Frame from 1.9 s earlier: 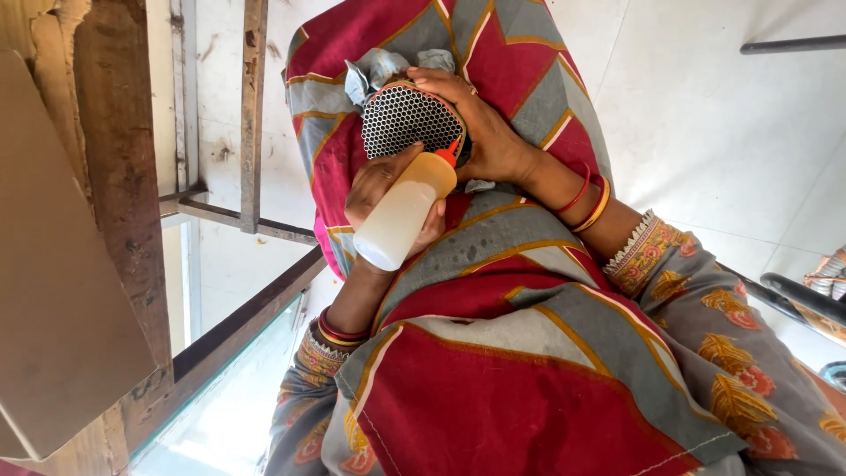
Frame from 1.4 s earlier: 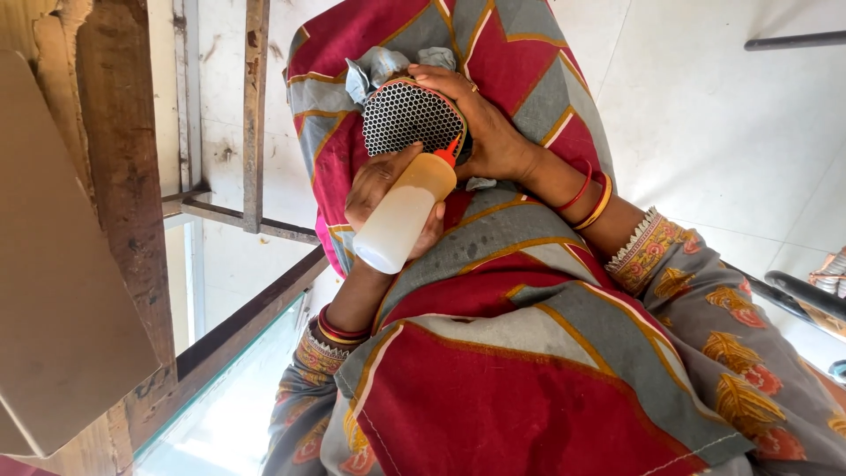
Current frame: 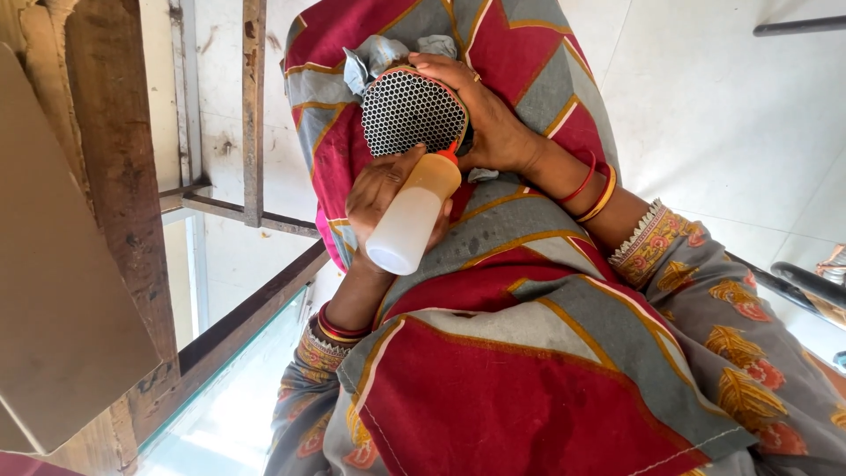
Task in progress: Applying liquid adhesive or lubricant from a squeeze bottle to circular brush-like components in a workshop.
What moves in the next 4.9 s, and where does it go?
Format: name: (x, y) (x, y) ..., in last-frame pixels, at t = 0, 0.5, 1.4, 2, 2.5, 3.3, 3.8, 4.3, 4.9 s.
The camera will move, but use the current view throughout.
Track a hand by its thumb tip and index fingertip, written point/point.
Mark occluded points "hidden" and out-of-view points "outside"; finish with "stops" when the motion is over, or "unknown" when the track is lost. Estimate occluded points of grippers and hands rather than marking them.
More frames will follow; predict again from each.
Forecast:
translucent squeeze bottle with red nozzle: (414, 213) (412, 215) (410, 220) (384, 225) (408, 203) (416, 202) (415, 206) (415, 207) (410, 214)
left hand: (452, 198)/(421, 154) (451, 201)/(419, 158) (448, 206)/(417, 162) (420, 212)/(397, 165) (450, 186)/(416, 139) (455, 183)/(419, 139) (455, 187)/(420, 144) (452, 189)/(420, 146) (448, 193)/(420, 155)

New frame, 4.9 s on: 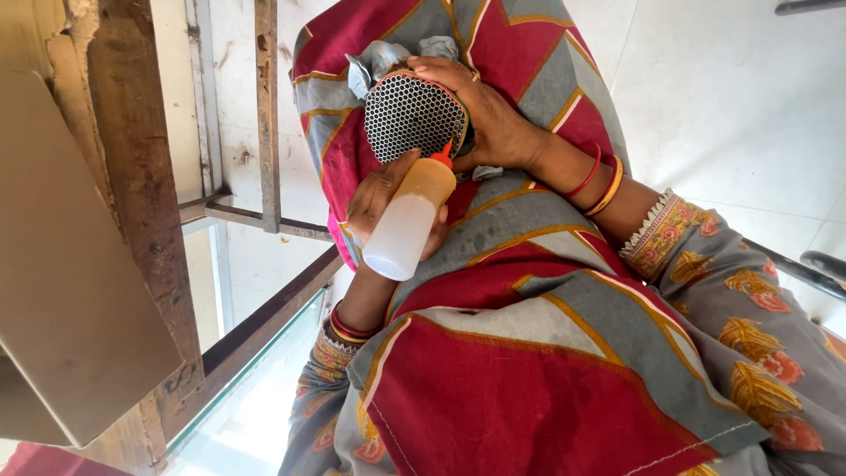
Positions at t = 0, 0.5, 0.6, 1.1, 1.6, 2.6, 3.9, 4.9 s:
translucent squeeze bottle with red nozzle: (410, 217) (412, 212) (408, 210) (413, 213) (415, 216) (413, 222) (420, 198) (420, 201)
left hand: (447, 196)/(418, 160) (447, 195)/(416, 156) (445, 195)/(416, 156) (449, 196)/(420, 158) (451, 197)/(426, 167) (450, 204)/(423, 170) (456, 180)/(415, 132) (455, 183)/(423, 145)

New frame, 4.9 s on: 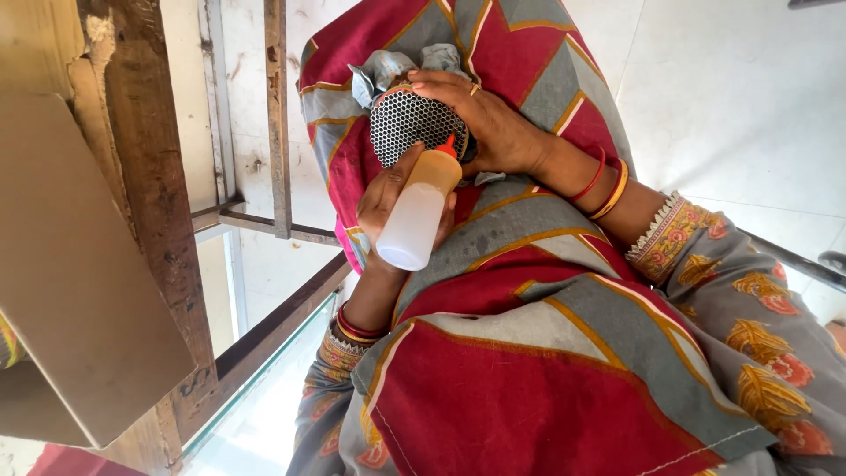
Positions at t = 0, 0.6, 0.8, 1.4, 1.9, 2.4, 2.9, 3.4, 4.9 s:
translucent squeeze bottle with red nozzle: (419, 208) (417, 210) (416, 217) (418, 215) (417, 217) (417, 216) (416, 216) (414, 220) (408, 231)
left hand: (453, 189)/(420, 153) (451, 189)/(416, 152) (452, 195)/(419, 158) (451, 196)/(419, 158) (448, 196)/(426, 173) (449, 198)/(425, 172) (448, 199)/(422, 168) (447, 206)/(420, 174) (443, 215)/(414, 182)
right hand: (438, 177)/(416, 88) (440, 178)/(416, 86) (439, 177)/(417, 84) (440, 176)/(417, 82) (441, 174)/(419, 80) (440, 174)/(420, 74) (439, 174)/(422, 70) stops

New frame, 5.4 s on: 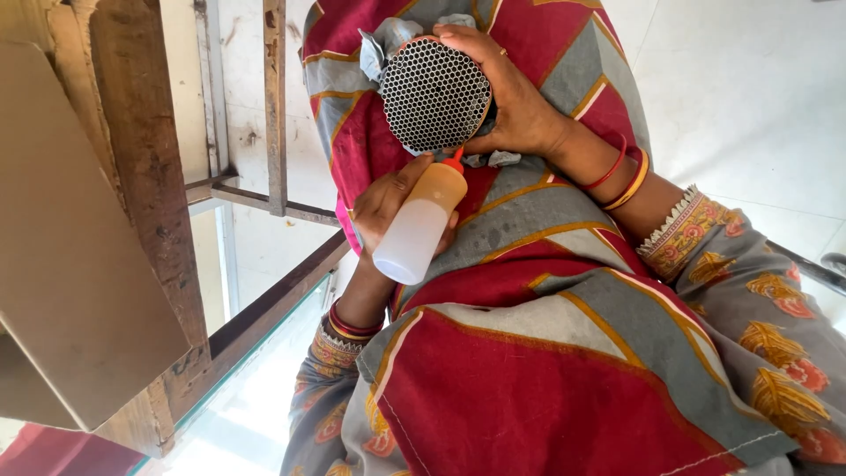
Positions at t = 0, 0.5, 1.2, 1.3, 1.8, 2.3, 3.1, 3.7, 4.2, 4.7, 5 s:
translucent squeeze bottle with red nozzle: (419, 222) (418, 220) (417, 197) (421, 191) (427, 184) (426, 189) (430, 190) (425, 199) stops
left hand: (459, 205)/(430, 167) (455, 202)/(426, 159) (456, 181)/(418, 132) (459, 175)/(420, 124) (469, 165)/(428, 119) (466, 166)/(433, 126) (465, 169)/(430, 129) (466, 176)/(434, 138) (466, 179)/(433, 140) (462, 183)/(432, 149) (462, 181)/(435, 152)
right hand: (447, 153)/(444, 38) (451, 153)/(443, 41) (451, 163)/(435, 63) (451, 166)/(433, 64) (455, 162)/(437, 64) (453, 161)/(437, 61) (455, 162)/(440, 58) (457, 161)/(443, 54) stops

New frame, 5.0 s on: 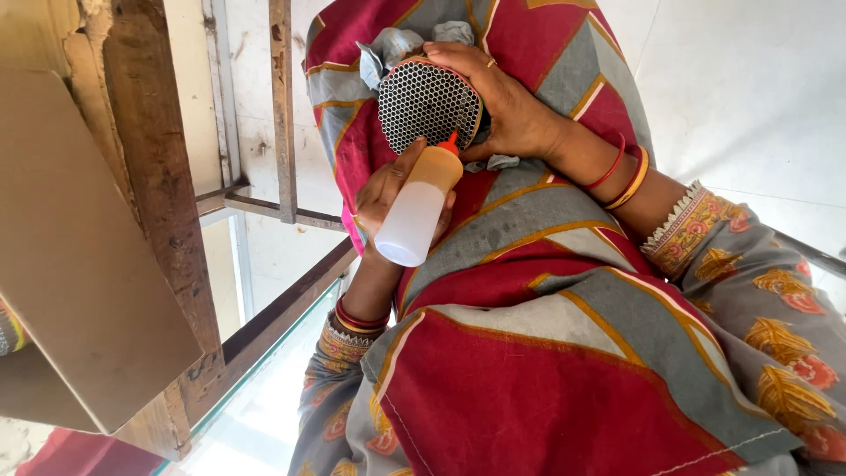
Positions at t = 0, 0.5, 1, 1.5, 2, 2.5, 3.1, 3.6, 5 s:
translucent squeeze bottle with red nozzle: (419, 205) (418, 209) (415, 213) (416, 215) (414, 220) (412, 222) (399, 232) (415, 190) (422, 192)
left hand: (455, 184)/(427, 157) (454, 191)/(421, 155) (454, 198)/(419, 157) (451, 199)/(417, 159) (449, 204)/(416, 164) (448, 209)/(414, 164) (436, 212)/(406, 171) (452, 173)/(409, 126) (453, 171)/(415, 129)

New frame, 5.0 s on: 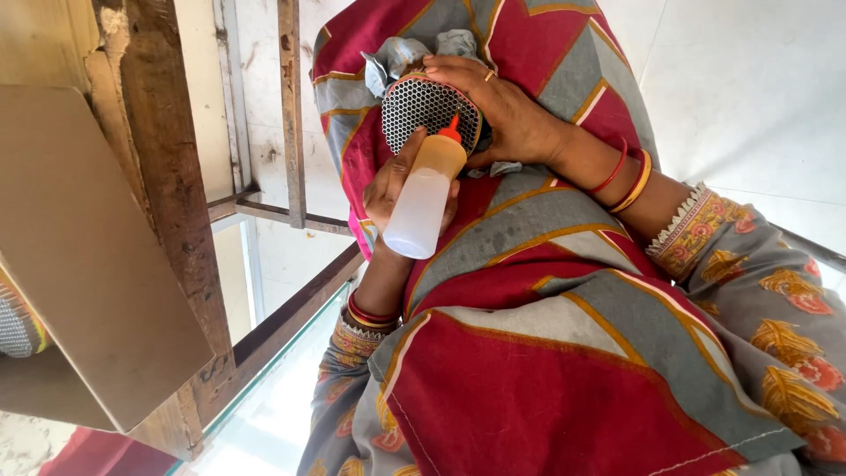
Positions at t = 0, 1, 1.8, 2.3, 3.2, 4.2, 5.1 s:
translucent squeeze bottle with red nozzle: (424, 194) (420, 198) (420, 208) (419, 210) (416, 217) (412, 222) (411, 225)
left hand: (455, 174)/(418, 133) (456, 180)/(419, 144) (453, 190)/(418, 151) (455, 192)/(418, 157) (453, 202)/(418, 162) (449, 206)/(418, 173) (448, 210)/(414, 172)

